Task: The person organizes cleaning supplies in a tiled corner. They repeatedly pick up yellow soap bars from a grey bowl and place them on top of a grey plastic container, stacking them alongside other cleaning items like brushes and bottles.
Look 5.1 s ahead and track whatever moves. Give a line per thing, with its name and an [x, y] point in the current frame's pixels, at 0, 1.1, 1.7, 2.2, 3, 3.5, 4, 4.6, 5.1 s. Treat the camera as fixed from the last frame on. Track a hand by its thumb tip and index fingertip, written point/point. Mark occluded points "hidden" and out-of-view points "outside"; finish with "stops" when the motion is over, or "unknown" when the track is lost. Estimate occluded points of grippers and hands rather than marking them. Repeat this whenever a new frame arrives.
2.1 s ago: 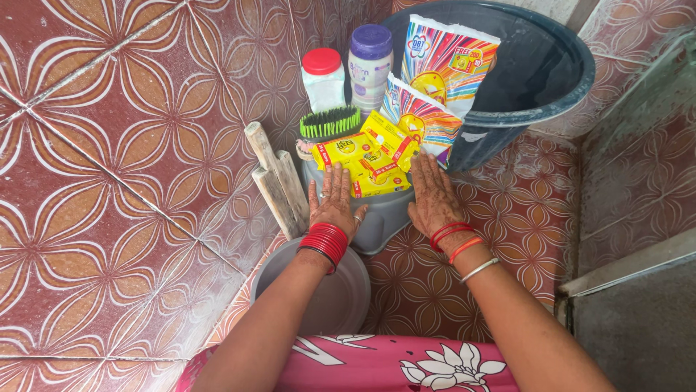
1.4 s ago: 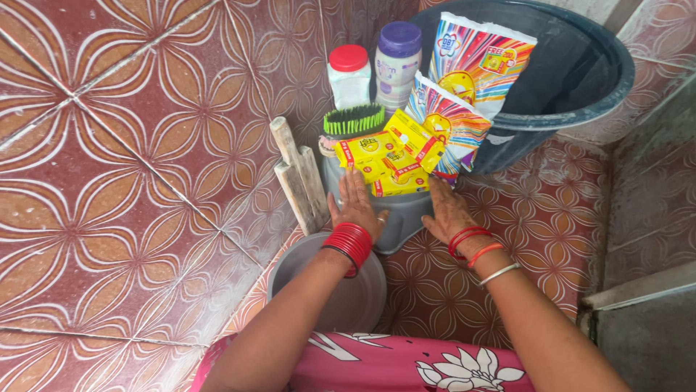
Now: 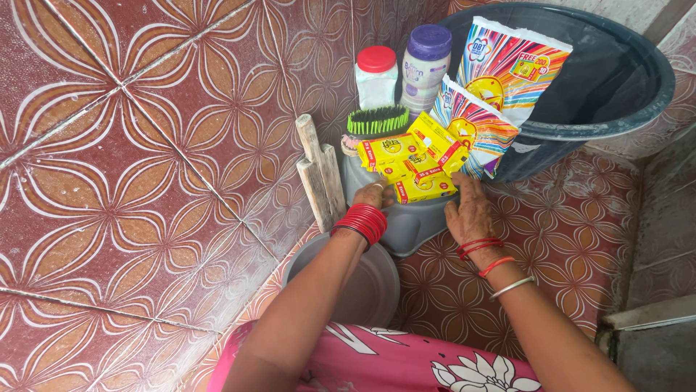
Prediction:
left hand: [382, 182]/[387, 183] [384, 176]/[380, 184] [389, 194]/[359, 156] [386, 200]/[377, 160] [387, 199]/[378, 160] [378, 174]/[367, 139] [373, 165]/[360, 135] [372, 165]/[361, 139] [375, 165]/[365, 141]
right hand: [450, 204]/[456, 174] [435, 222]/[441, 182] [461, 193]/[468, 162] [450, 199]/[462, 163] [474, 186]/[494, 155] [424, 130]/[419, 97] [378, 88]/[382, 65] [378, 89]/[373, 61] [390, 79]/[384, 48]

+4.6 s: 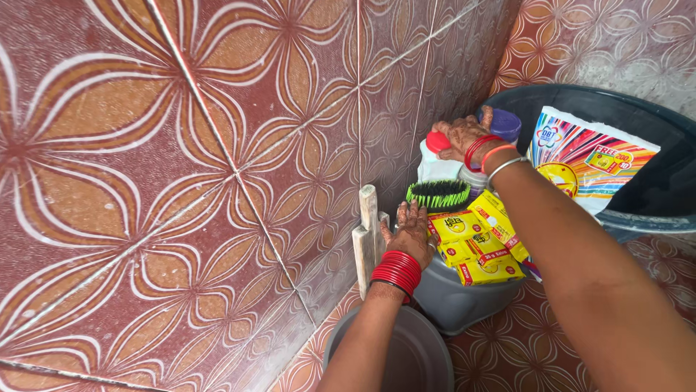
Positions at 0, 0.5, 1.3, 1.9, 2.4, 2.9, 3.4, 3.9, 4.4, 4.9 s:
left hand: [432, 238]/[421, 208] [436, 238]/[425, 212] [447, 243]/[436, 215] [447, 241]/[435, 213] [444, 240]/[434, 212] [445, 239]/[435, 213] [451, 244]/[440, 214] [449, 250]/[439, 220] [448, 259]/[434, 222] [461, 266]/[450, 226]
right hand: [439, 158]/[435, 131] [453, 151]/[449, 121] [490, 144]/[501, 124] [462, 152]/[460, 132] [440, 164]/[445, 140] [446, 167]/[439, 139] [476, 218]/[468, 182] [498, 254]/[497, 215] [508, 272]/[516, 241] [519, 277]/[531, 243]

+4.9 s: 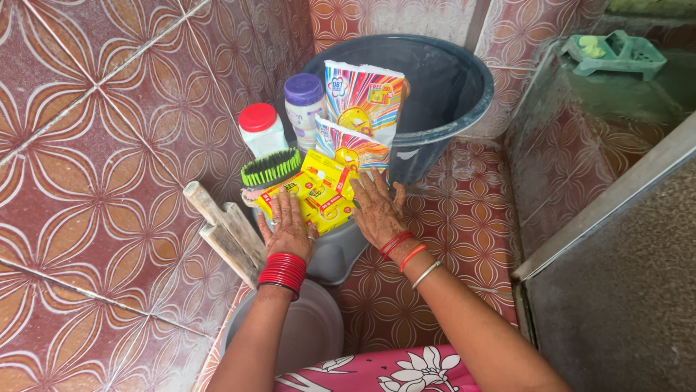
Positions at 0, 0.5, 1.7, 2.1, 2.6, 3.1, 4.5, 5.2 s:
left hand: [313, 225]/[291, 194] [334, 230]/[316, 196] [343, 232]/[326, 199] [345, 231]/[330, 199] [345, 229]/[328, 197] [342, 227]/[324, 198] [330, 220]/[313, 192] [325, 221]/[306, 193]
right hand: [355, 214]/[353, 182] [362, 212]/[362, 180] [379, 211]/[386, 177] [369, 210]/[377, 194] [366, 214]/[372, 194] [374, 219]/[381, 184] [368, 227]/[368, 197] [370, 212]/[375, 179]

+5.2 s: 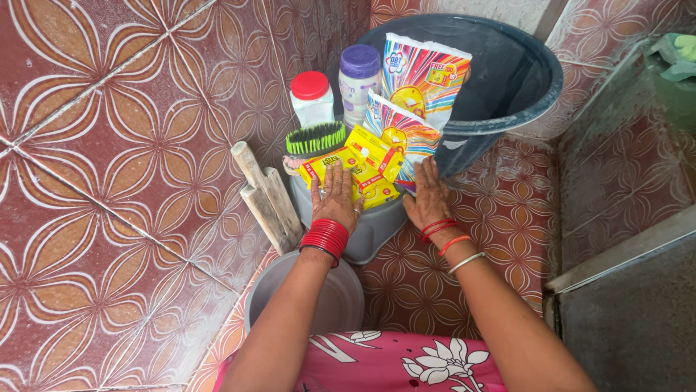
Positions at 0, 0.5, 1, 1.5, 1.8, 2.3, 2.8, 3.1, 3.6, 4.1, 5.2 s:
left hand: [361, 199]/[345, 168] [377, 205]/[367, 172] [381, 210]/[370, 175] [379, 212]/[369, 176] [375, 206]/[365, 175] [372, 198]/[362, 167] [363, 192]/[350, 161] [353, 190]/[336, 161] [328, 186]/[299, 161] [312, 211]/[272, 167] [295, 199]/[277, 161]
right hand: [407, 197]/[418, 164] [424, 172]/[443, 152] [413, 189]/[421, 173] [415, 187]/[418, 180] [424, 183]/[438, 172] [414, 180]/[435, 158] [414, 183]/[435, 155] [415, 184]/[441, 152] [392, 193]/[402, 159] [397, 190]/[408, 156] [413, 185]/[432, 147]

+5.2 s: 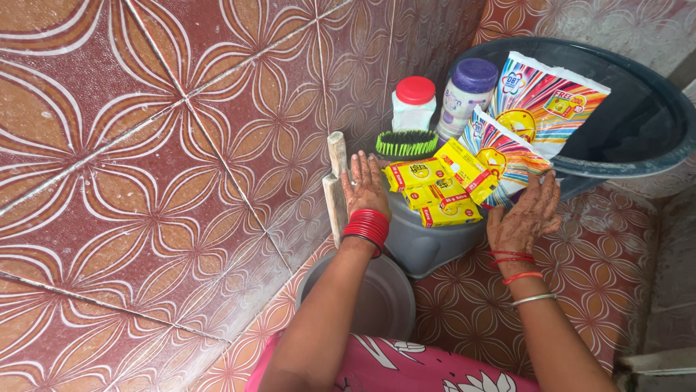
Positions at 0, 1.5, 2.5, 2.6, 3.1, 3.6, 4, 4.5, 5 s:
left hand: [374, 194]/[368, 154] [392, 209]/[395, 165] [406, 214]/[410, 168] [405, 214]/[410, 170] [402, 216]/[410, 174] [406, 218]/[405, 171] [402, 215]/[407, 173] [408, 196]/[396, 164] [416, 197]/[399, 168]
right hand: [499, 209]/[533, 176] [493, 224]/[515, 184] [497, 225]/[519, 184] [497, 224]/[519, 185] [497, 223]/[519, 182] [496, 223]/[517, 182] [496, 223]/[513, 183] [492, 224]/[510, 183] [490, 225]/[506, 185]

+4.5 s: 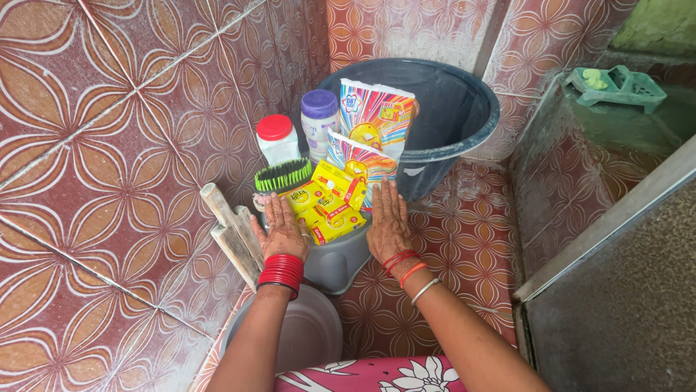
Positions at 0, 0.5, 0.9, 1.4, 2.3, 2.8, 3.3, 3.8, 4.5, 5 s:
white bottle with red cap: [278, 143] [278, 143] [278, 143] [278, 143] [278, 143] [286, 147] [291, 146] [294, 143] [289, 147] [289, 147]
left hand: [301, 224]/[280, 198] [308, 223]/[284, 201] [313, 219]/[286, 192] [315, 223]/[284, 197] [286, 170]/[271, 149] [266, 141]/[262, 144] [265, 132]/[273, 154] [274, 134]/[266, 125] [281, 172]/[283, 135] [277, 167]/[281, 130]
right hand: [378, 225]/[379, 186] [378, 226]/[377, 188] [377, 228]/[378, 189] [384, 224]/[386, 186] [352, 182]/[348, 153] [310, 150]/[302, 129] [313, 163]/[308, 138] [329, 110]/[323, 98] [311, 124]/[321, 95] [319, 135]/[325, 101]

